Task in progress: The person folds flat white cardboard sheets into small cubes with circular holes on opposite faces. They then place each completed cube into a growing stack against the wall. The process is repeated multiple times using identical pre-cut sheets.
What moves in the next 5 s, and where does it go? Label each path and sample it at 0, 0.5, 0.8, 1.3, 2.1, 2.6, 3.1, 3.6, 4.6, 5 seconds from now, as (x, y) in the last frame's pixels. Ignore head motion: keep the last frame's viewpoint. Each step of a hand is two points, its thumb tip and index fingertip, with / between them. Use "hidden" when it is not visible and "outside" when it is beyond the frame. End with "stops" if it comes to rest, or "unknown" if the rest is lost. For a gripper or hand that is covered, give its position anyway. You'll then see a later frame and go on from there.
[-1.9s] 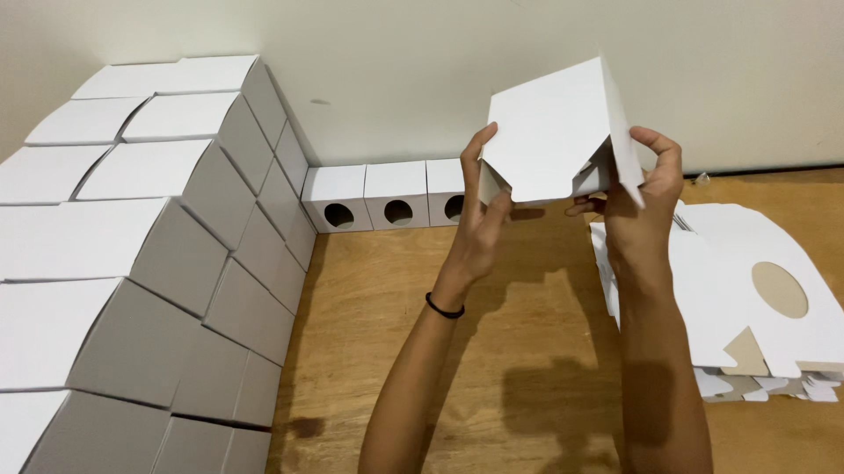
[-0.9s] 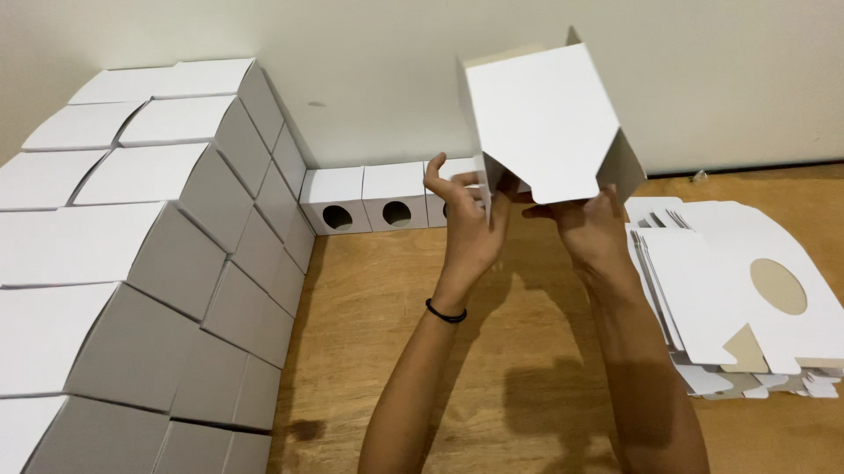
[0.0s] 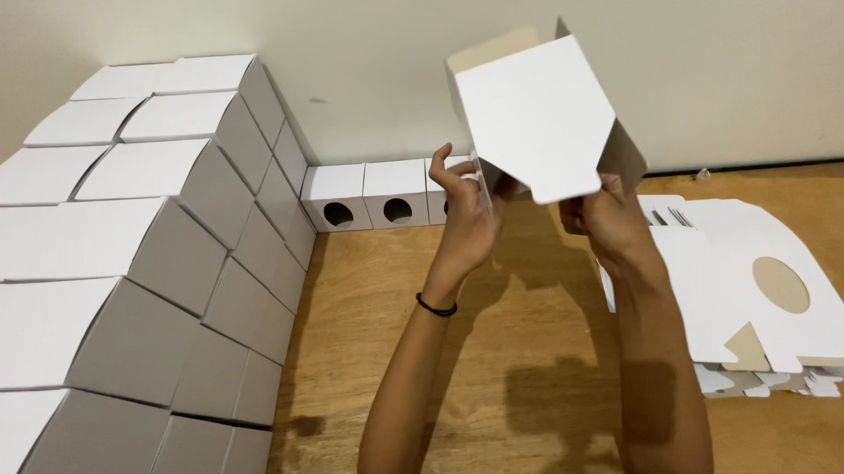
white cardboard box with round hole: (545, 118) (533, 147) (531, 141) (541, 166) (560, 180) (554, 184) (599, 215) (575, 202) (567, 188) (570, 185)
left hand: (505, 192)/(450, 148) (538, 217)/(483, 135) (544, 225)/(466, 133) (557, 234)/(501, 147) (567, 246)/(547, 172) (568, 254)/(518, 150) (588, 276)/(586, 206) (539, 197)/(531, 145) (521, 194)/(512, 145) (534, 188)/(519, 140)
right hand: (575, 175)/(567, 206) (567, 161)/(554, 196) (570, 165)/(570, 200) (595, 165)/(598, 131) (613, 162)/(600, 188) (604, 156)/(596, 163) (647, 140)/(657, 196) (619, 162)/(615, 197) (570, 196)/(571, 202) (608, 176)/(601, 186)

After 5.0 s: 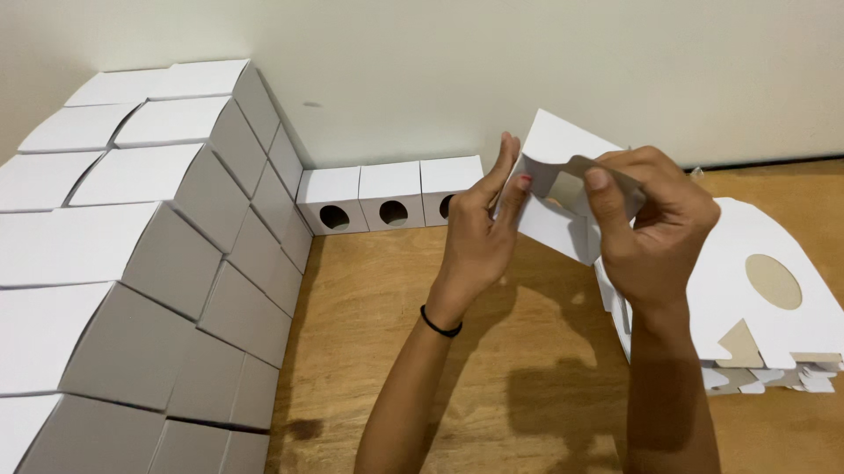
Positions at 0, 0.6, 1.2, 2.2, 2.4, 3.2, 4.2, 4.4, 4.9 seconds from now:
white cardboard box with round hole: (561, 184) (578, 162) (528, 164) (540, 169) (540, 170) (539, 170) (519, 148) (525, 148) (545, 145)
left hand: (525, 188)/(510, 141) (536, 188)/(515, 156) (506, 180)/(493, 143) (504, 178)/(499, 140) (504, 181)/(501, 142) (537, 198)/(473, 141) (530, 191)/(455, 152) (535, 191)/(458, 148) (572, 213)/(493, 159)
right hand: (596, 175)/(591, 185) (640, 145)/(658, 108) (547, 204)/(562, 184) (570, 211)/(617, 104) (568, 203)/(592, 135) (581, 180)/(608, 110) (559, 173)/(568, 165) (562, 176)/(573, 164) (603, 158)/(610, 140)

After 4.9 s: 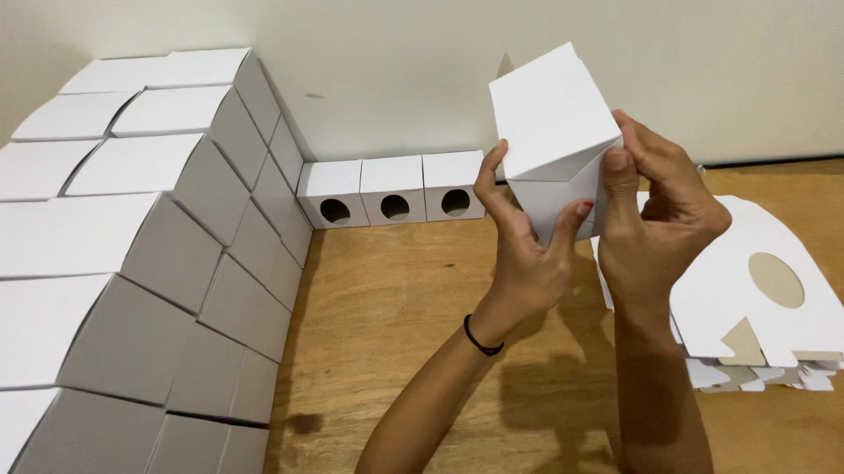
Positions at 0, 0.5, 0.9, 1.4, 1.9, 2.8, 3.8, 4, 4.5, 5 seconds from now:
white cardboard box with round hole: (557, 138) (556, 140) (491, 133) (492, 138) (562, 139) (562, 150) (527, 172) (540, 184) (560, 172) (560, 187)
left hand: (583, 208)/(502, 152) (588, 217)/(515, 153) (532, 189)/(434, 152) (508, 172)/(421, 135) (534, 192)/(577, 177) (521, 197)/(530, 152) (482, 184)/(489, 168) (502, 190)/(506, 139) (501, 233)/(488, 211) (503, 206)/(486, 230)
right hand: (616, 152)/(623, 134) (629, 150)/(622, 148) (566, 177)/(568, 141) (571, 166)/(566, 150) (645, 171)/(594, 152) (518, 247)/(624, 126) (562, 208)/(557, 167) (573, 174)/(570, 167) (613, 189)/(618, 195) (616, 184)/(623, 211)

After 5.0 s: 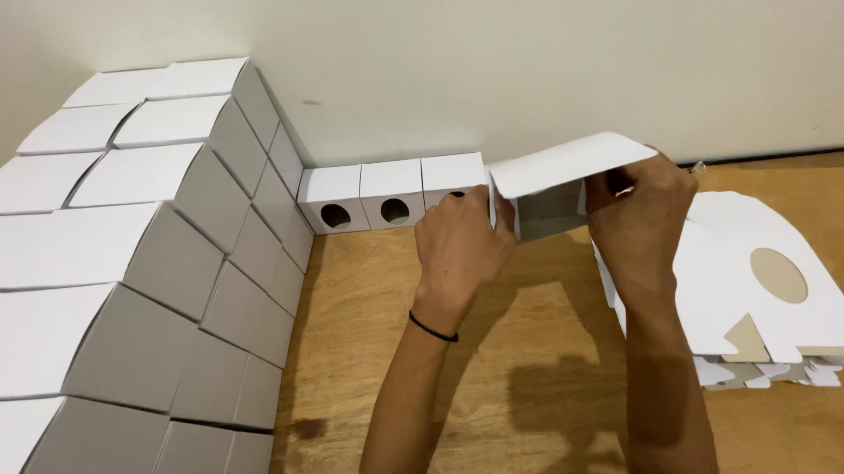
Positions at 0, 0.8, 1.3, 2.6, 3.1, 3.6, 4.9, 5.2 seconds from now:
white cardboard box with round hole: (557, 187) (521, 179) (542, 157) (518, 208) (534, 211) stops
left hand: (501, 208)/(484, 231) (459, 182)/(457, 223) (491, 185)/(479, 223) (449, 227)/(452, 228) (503, 294)/(499, 169) (494, 249)/(476, 157) (499, 203)/(515, 185) (511, 199)/(518, 193)
right hand: (613, 183)/(620, 210) (570, 201)/(594, 229) (583, 182)/(600, 222) (584, 199)/(601, 222) (601, 198)/(632, 208) (552, 252)/(571, 190) (558, 196)/(556, 194) (565, 193)/(556, 189)

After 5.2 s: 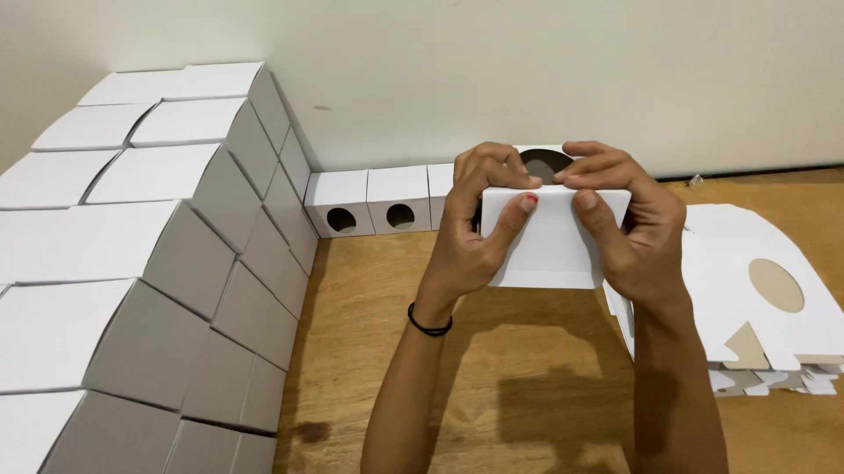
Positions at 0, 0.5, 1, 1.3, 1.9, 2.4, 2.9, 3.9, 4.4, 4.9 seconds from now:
white cardboard box with round hole: (547, 219) (551, 222) (541, 217) (543, 221) (552, 210) (547, 209) (574, 200) (562, 212) stops
left hand: (530, 202)/(537, 196) (540, 207)/(542, 205) (488, 183)/(526, 191) (483, 170)/(514, 186) (516, 208)/(489, 136) (519, 217)/(515, 159) (574, 236)/(538, 175) (516, 183)/(538, 193) (553, 200)/(539, 214) (555, 217)/(530, 154)
right hand: (581, 198)/(572, 194) (575, 202)/(569, 200) (599, 174)/(581, 189) (618, 174)/(569, 169) (565, 277)/(591, 201) (596, 246)/(595, 198) (616, 206)/(611, 190) (606, 188)/(599, 205) (567, 209)/(565, 207) (574, 203)/(575, 179)

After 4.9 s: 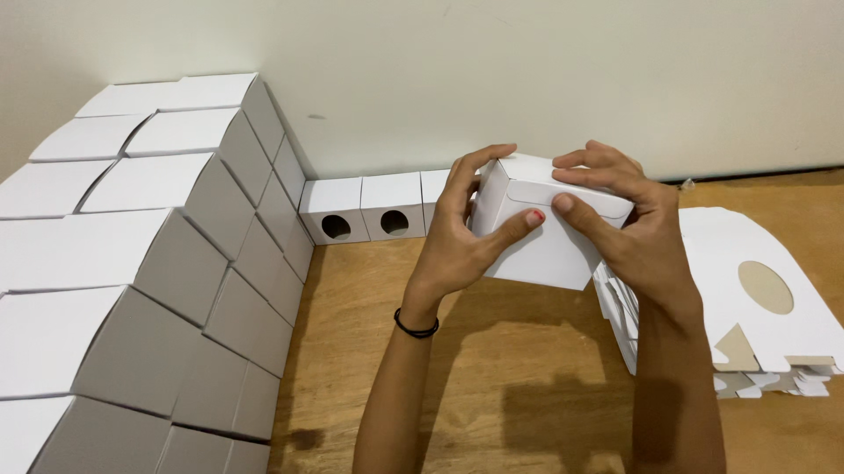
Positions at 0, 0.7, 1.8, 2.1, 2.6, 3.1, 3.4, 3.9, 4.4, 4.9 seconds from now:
white cardboard box with round hole: (547, 221) (539, 220) (542, 179) (530, 211) (512, 203) (529, 186) (521, 158) (399, 169) (325, 170) (325, 168)
left hand: (538, 220)/(514, 159) (530, 218)/(525, 174) (506, 213)/(499, 179) (512, 202)/(496, 184) (498, 195)/(483, 172) (504, 199)/(468, 159) (521, 216)/(468, 149) (371, 191)/(358, 161) (316, 213)/(283, 187) (330, 215)/(293, 198)
right hand: (558, 207)/(559, 183) (575, 220)/(549, 194) (574, 194)/(584, 166) (566, 192)/(586, 233) (536, 215)/(558, 185) (536, 220)/(565, 158) (540, 178)/(554, 172) (428, 201)/(439, 179) (361, 205)/(366, 173) (355, 211)/(360, 171)

